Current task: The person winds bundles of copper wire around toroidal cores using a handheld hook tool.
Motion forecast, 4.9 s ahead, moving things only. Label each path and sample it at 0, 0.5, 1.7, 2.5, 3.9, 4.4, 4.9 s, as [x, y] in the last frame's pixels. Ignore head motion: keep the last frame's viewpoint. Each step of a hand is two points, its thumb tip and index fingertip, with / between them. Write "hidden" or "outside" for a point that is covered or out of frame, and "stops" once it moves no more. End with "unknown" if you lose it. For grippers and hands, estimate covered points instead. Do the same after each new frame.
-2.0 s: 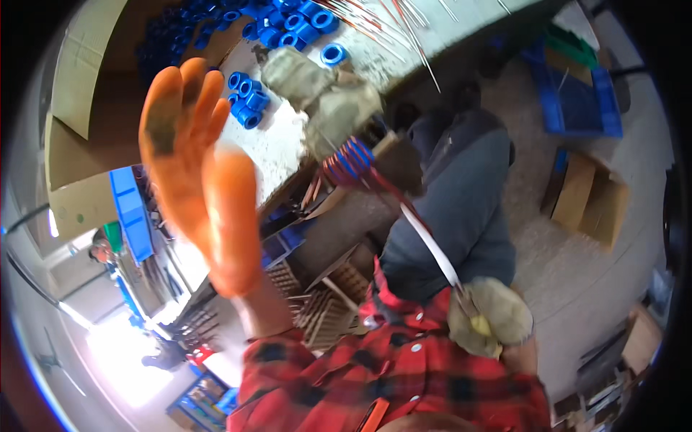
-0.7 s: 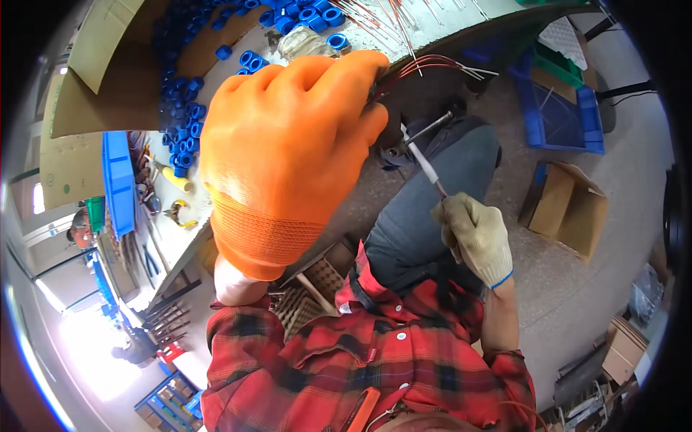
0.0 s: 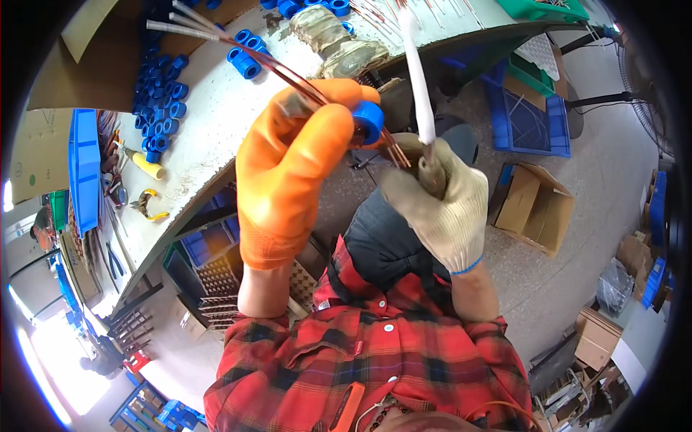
white hook tool with yellow handle: [427, 146] [465, 109] [428, 120] [436, 136] [469, 264] [499, 299] [417, 133]
blue toroidal core: [365, 122] [362, 83] [360, 90] stops
copper wire bundle: [297, 81] [305, 122] [321, 124] [355, 81] [384, 103] [377, 116] [354, 87]
left hand: [327, 115]/[344, 92] [342, 123]/[330, 93] [338, 172]/[250, 112] outside outside outside [337, 1]/outside
right hand: [383, 175]/[395, 164] [403, 115]/[412, 96] [400, 140]/[411, 119] [429, 162]/[447, 160] [469, 278]/[465, 295] [464, 272]/[462, 275] [426, 161]/[442, 162]

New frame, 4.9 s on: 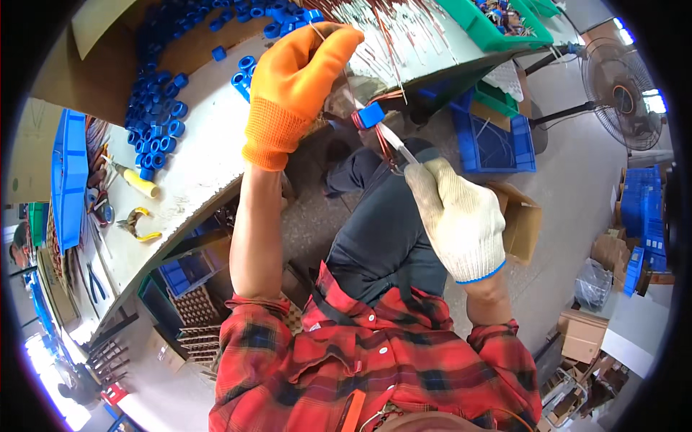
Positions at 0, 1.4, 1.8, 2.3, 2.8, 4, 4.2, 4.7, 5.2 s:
white hook tool with yellow handle: [405, 153] [409, 186] [413, 185] [396, 171] [440, 229] [384, 173] [375, 175] [396, 192] [423, 178]
copper wire bundle: [358, 114] hidden [343, 94] [349, 92] [365, 134] [372, 106] [351, 115] [353, 128] [357, 120]
left hand: [347, 40]/[348, 39] [401, 71]/[407, 17] [368, 67]/[371, 44] [370, 75]/[357, 34] [370, 95]/[358, 53] [374, 141]/[368, 92] [430, 240]/[435, 202] [444, 263]/[451, 218] [392, 204]/[388, 182]
right hand: [414, 177]/[427, 177] [414, 210]/[414, 202] [416, 195]/[419, 204] [404, 183]/[405, 212] [437, 245]/[439, 256] [392, 192]/[387, 217] [392, 217]/[386, 232] [428, 235]/[424, 252] [427, 199]/[418, 218]

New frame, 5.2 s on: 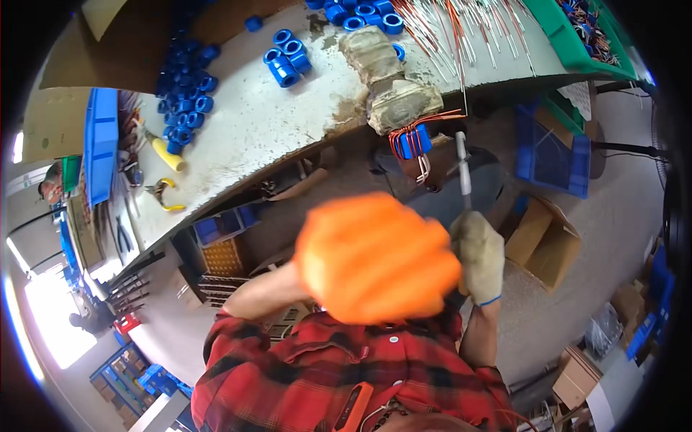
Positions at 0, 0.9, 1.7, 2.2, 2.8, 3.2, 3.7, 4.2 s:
white hook tool with yellow handle: [467, 198] [584, 70] hidden [429, 227] [420, 236] [473, 209] [525, 140] hidden
blue toroidal core: [411, 141] [534, 58] hidden hidden hidden hidden hidden hidden
copper wire bundle: [405, 136] [530, 55] hidden hidden hidden hidden hidden hidden
left hand: [424, 248]/[425, 226] [241, 28]/[233, 17] [394, 153]/[412, 116] [395, 150]/[409, 113] [387, 197]/[376, 119] [443, 222]/[438, 148] [440, 179]/[444, 141] [433, 165]/[445, 136]
right hand: [465, 223]/[451, 239] [533, 71]/[532, 89] unknown

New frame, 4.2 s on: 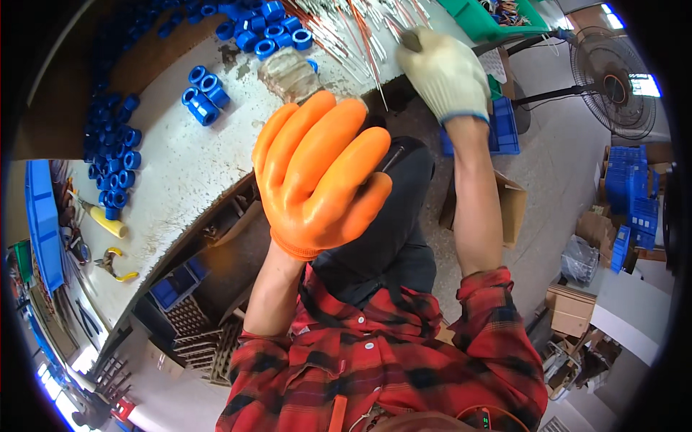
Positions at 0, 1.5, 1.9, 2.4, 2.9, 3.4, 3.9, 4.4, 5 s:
white hook tool with yellow handle: hidden hidden [505, 80] [481, 95] [504, 282] [459, 293] [385, 231] [339, 194] [397, 225]
copper wire bundle: hidden hidden [427, 67] [440, 84] [457, 182] [392, 254] [351, 240] [316, 218] [350, 231]
left hand: [369, 165]/[375, 134] [371, 173]/[362, 131] [377, 181]/[362, 124] [381, 183]/[368, 127] [462, 225]/[455, 201] [352, 203]/[371, 174] [327, 206]/[339, 195] [278, 184]/[296, 171] [305, 200]/[312, 172]
right hand: [404, 47]/[410, 44] [430, 37]/[436, 39] [473, 77]/[469, 81] [454, 111]/[443, 115] [469, 285]/[463, 282] [441, 306]/[438, 294] [360, 251]/[360, 248] [319, 216]/[320, 213] [357, 237]/[354, 230]

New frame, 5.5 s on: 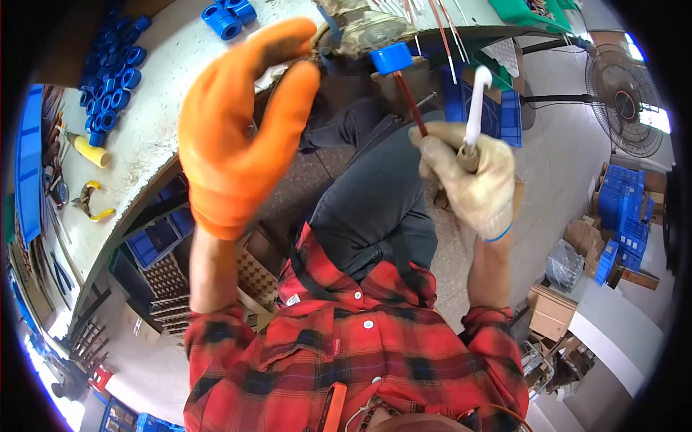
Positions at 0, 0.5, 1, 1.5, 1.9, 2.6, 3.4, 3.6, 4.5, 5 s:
white hook tool with yellow handle: [469, 146] [449, 62] [445, 67] [446, 91] [391, 141] [447, 154] [416, 105] [429, 107] [426, 112] [423, 114]
copper wire bundle: [416, 114] [414, 73] [411, 72] [395, 199] [399, 168] [374, 24] [369, 44] [378, 38] [378, 42] [380, 57]
left hand: [297, 67]/[302, 34] [361, 35]/[321, 36] [354, 71]/[354, 57] [361, 63]/[336, 66] [364, 70]/[326, 73] [368, 77]/[347, 76] [359, 74]/[333, 73] [364, 67]/[339, 68] [360, 67]/[341, 65] [360, 73]/[344, 67]
right hand: [420, 142]/[422, 143] [421, 88]/[426, 80] [423, 91]/[436, 83] [387, 101]/[389, 112] [409, 144]/[403, 108] [450, 164]/[437, 178] [420, 128]/[429, 131] [427, 125]/[425, 147] [432, 134]/[445, 133] [436, 137]/[435, 153]

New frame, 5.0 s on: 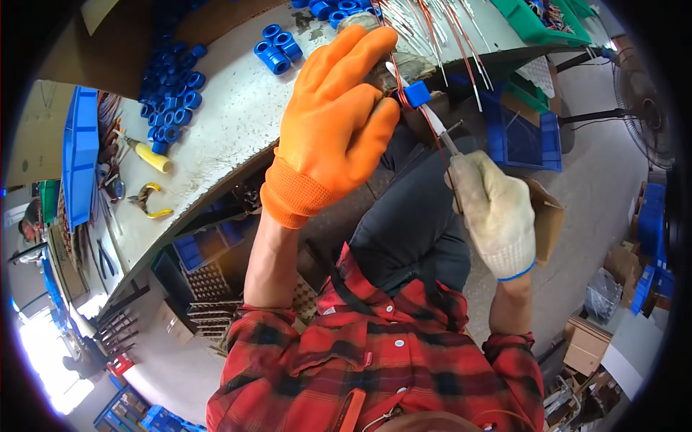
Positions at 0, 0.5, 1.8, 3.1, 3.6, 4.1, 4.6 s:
white hook tool with yellow handle: [447, 140] [473, 285] [456, 156] [476, 280] [462, 256] [456, 203] [419, 152]
copper wire bundle: [402, 91] [410, 120] [389, 76] [397, 98] [385, 138] [397, 70] [394, 85]
left hand: [385, 107]/[372, 102] [369, 103]/[351, 103] [385, 4]/[389, 9] outside [336, 40]/outside [429, 1]/outside outside/[406, 7]
right hand: [458, 162]/[460, 177] [479, 292]/[475, 301] [456, 175]/[466, 178] [485, 282]/[474, 301] [481, 263]/[462, 266] [464, 217]/[458, 231] [437, 170]/[421, 206]

